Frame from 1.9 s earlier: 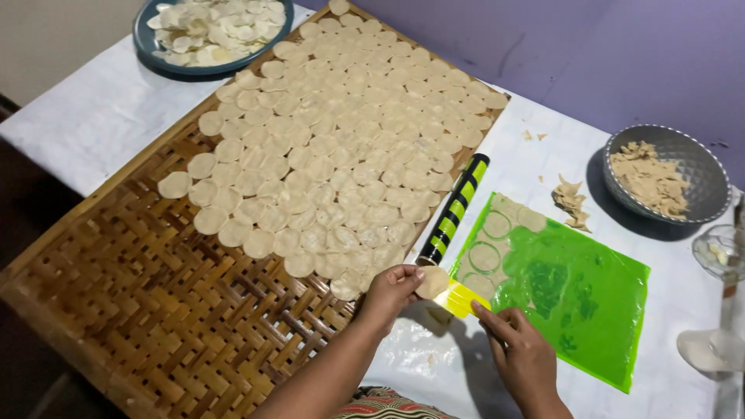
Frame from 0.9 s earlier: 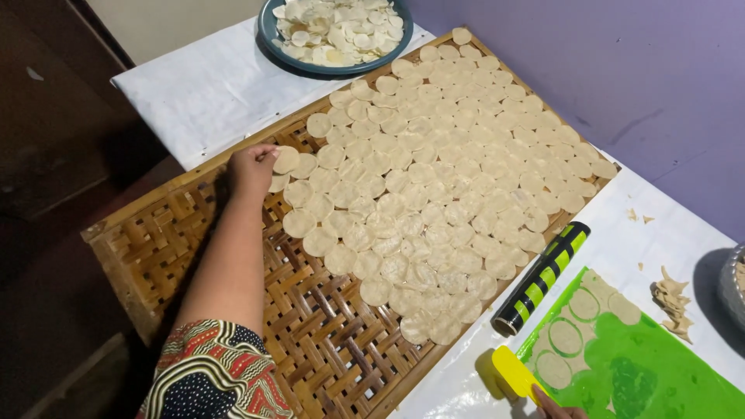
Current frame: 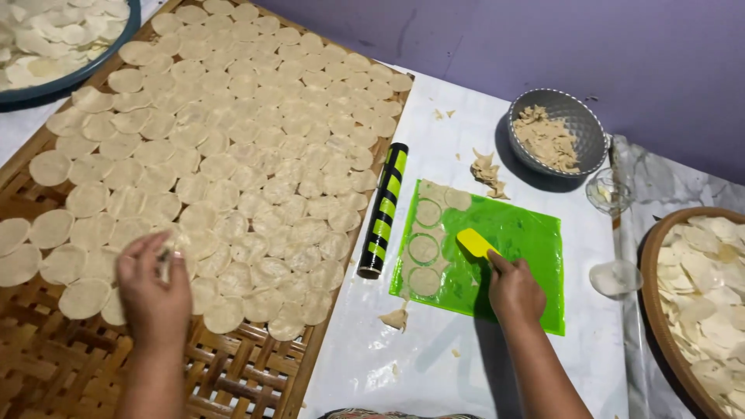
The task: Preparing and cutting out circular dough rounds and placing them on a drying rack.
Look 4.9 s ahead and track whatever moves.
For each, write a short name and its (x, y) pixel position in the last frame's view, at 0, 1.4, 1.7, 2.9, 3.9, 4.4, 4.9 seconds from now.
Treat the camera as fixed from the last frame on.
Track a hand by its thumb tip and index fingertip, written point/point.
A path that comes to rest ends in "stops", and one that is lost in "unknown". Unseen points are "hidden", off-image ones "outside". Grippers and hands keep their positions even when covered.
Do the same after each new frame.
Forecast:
yellow spatula: (478, 246) (399, 279) (384, 271) (449, 244) (473, 246) (461, 220) (442, 189)
dough round: hidden (362, 270) (234, 281) outside hidden hidden hidden
jagged dough scrap: (449, 197) (449, 197) (449, 197) (449, 197) (449, 197) (435, 193) (423, 179)
left hand: (177, 255)/(169, 238) (349, 272)/(350, 266) (238, 273)/(239, 265) outside (379, 333)/(385, 311) stops
right hand: (493, 271)/(492, 257) (429, 301)/(410, 283) (417, 293)/(402, 277) (470, 274)/(466, 257) (492, 271)/(485, 256) (479, 245)/(472, 232) (456, 205)/(453, 197)

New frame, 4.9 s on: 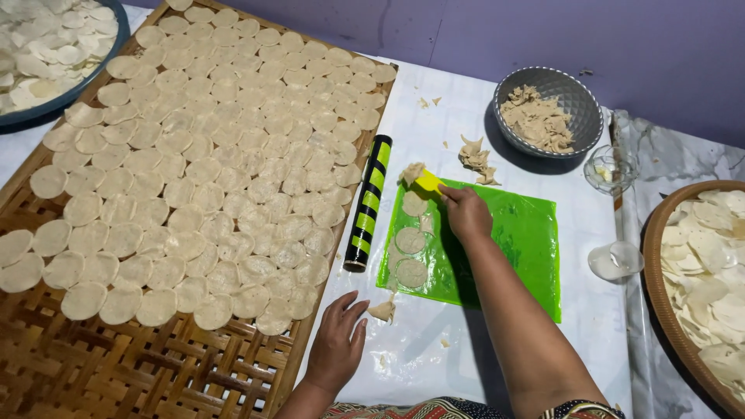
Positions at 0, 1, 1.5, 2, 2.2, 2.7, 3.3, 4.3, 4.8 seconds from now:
yellow spatula: (430, 183) (513, 248) (451, 231) (455, 301) (443, 299) (435, 293) (385, 308) (413, 287) (405, 276)
dough round: (411, 274) (411, 274) (411, 274) (411, 274) (411, 274) (409, 273) (356, 295) (68, 189) (56, 195)
jagged dough scrap: (411, 173) (464, 222) stops
left hand: (364, 324)/(367, 303) (373, 332)/(369, 309) (370, 333)/(368, 309) (371, 331)/(367, 310) (370, 332)/(367, 311) (353, 320)/(356, 302) (343, 299)/(342, 293) (50, 193)/(43, 188) (15, 205)/outside
right hand: (444, 198)/(441, 190) (522, 273)/(515, 255) (465, 257)/(459, 237) (482, 329)/(468, 310) (472, 327)/(455, 306) (460, 324)/(445, 304) (429, 336)/(402, 319) (423, 298)/(428, 291) (438, 311)/(418, 286)

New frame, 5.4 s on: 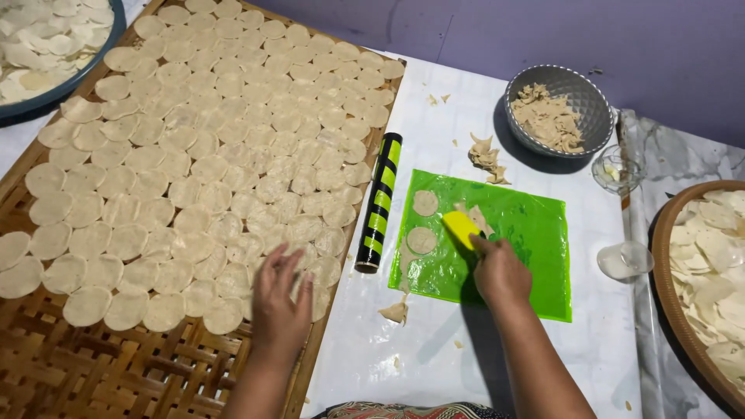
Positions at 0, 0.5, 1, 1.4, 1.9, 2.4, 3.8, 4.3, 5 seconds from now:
yellow spatula: (464, 230) (446, 229) (441, 219) (383, 268) (376, 254) (400, 253) (445, 262) (396, 289) (413, 259)
dough round: (425, 203) (425, 203) (418, 203) (350, 263) (200, 238) (27, 222) (8, 217) stops
dough round: (421, 240) (421, 240) (421, 240) (421, 240) (421, 240) (421, 240) (420, 242) (361, 282) outside
left hand: (307, 278)/(301, 250) (367, 319)/(373, 302) (356, 291)/(361, 273) (335, 252)/(345, 252) (182, 247)/(179, 238) outside (314, 287)/(304, 256) (349, 274)/(362, 274) outside
right hand: (482, 255)/(473, 240) (468, 250)/(454, 237) (462, 249)/(448, 226) (429, 285)/(395, 271) (422, 278)/(391, 262) (432, 280)/(414, 266) (475, 292)/(454, 276) (441, 317)/(412, 299) (439, 287)/(425, 272)

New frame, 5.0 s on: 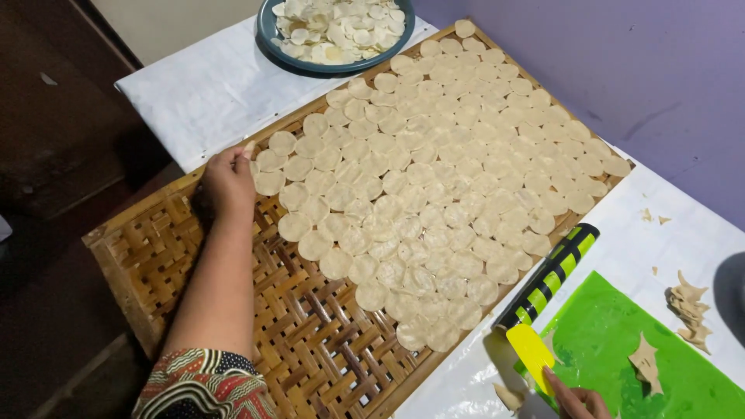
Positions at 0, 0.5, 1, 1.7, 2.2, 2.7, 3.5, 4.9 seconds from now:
yellow spatula: (536, 356) (545, 364) outside outside outside outside outside outside
dough round: (249, 151) (260, 139) (318, 142) (432, 149) hidden hidden hidden hidden
clump of dough trimmings: (689, 310) (689, 310) (689, 310) (689, 310) (689, 310) (704, 337) hidden hidden
small dough scrap: (510, 397) (510, 397) (510, 397) (596, 382) hidden hidden hidden hidden
left hand: (247, 158)/(249, 156) (242, 139)/(243, 143) (303, 161)/(290, 138) (608, 390)/(607, 381) (604, 348)/(613, 337) (670, 333)/(688, 318) (709, 412)/(719, 375) outside/(742, 283)
right hand: (549, 403)/(543, 378) (560, 416)/(559, 395) outside outside (740, 369)/(731, 372) outside/(734, 386) outside outside

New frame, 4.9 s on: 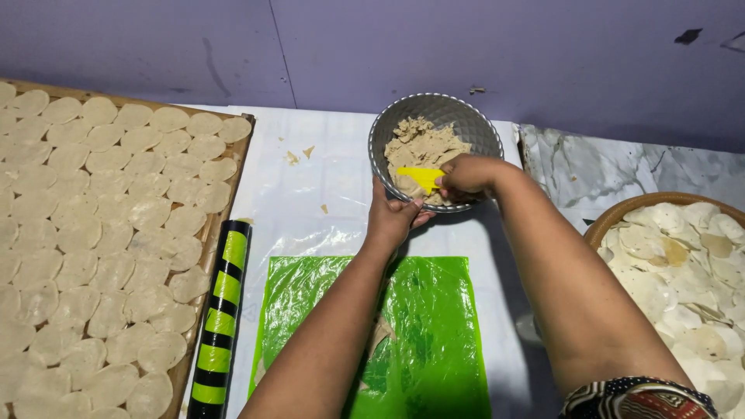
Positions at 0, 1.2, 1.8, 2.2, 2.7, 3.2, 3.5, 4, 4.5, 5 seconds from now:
yellow spatula: (424, 178) (483, 315) (516, 380) stops
black and green striped rolling pin: (219, 320) (225, 296) (368, 316) (364, 337) (370, 326) (371, 318) (362, 353) (360, 407) (363, 381) (361, 327)
large piece of dough: (410, 186) (362, 321) (371, 335) (366, 337) (369, 328) (375, 322) (367, 337) (362, 361) (361, 362) (363, 351)
left hand: (418, 201)/(373, 175) (247, 335)/(212, 303) (335, 352)/(355, 309) (333, 334)/(332, 297) (336, 314)/(326, 278) (339, 270)/(315, 235) (324, 326)/(313, 287) outside/(312, 390) (320, 380)/(311, 341) (319, 285)/(312, 255)
right hand: (442, 186)/(445, 199) (510, 385)/(490, 330) (412, 347)/(392, 296) (387, 346)/(398, 307) (398, 324)/(421, 289) (399, 272)/(411, 251) (397, 322)/(414, 290) outside/(420, 388) (389, 385)/(416, 338) (386, 284)/(397, 256)

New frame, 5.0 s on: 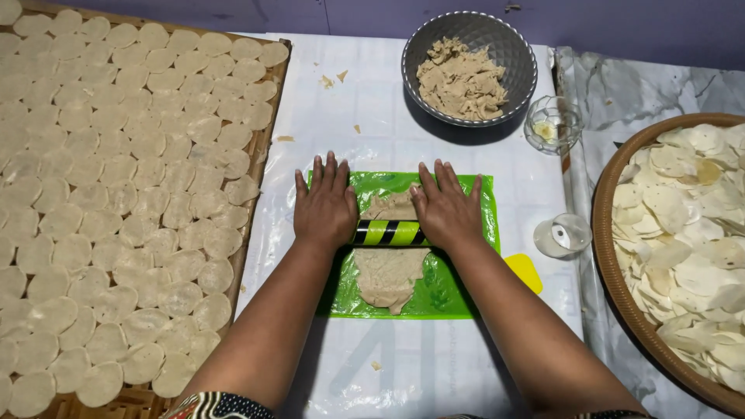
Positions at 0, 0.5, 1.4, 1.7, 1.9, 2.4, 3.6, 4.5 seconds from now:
black and green striped rolling pin: (388, 233) (387, 223) (388, 276) (383, 301) (383, 328) (388, 248) (386, 175) (394, 236)
left hand: (352, 189)/(344, 167) (352, 176)/(339, 148) (352, 242)/(335, 206) (353, 297)/(338, 261) (338, 339)/(333, 305) (353, 258)/(344, 223) (354, 140)/(344, 125) (357, 231)/(351, 201)
right hand: (413, 189)/(422, 169) (416, 174)/(427, 156) (421, 232)/(429, 207) (421, 290)/(426, 254) (431, 344)/(426, 306) (415, 267)/(435, 234) (408, 146)/(422, 138) (414, 253)/(435, 217)

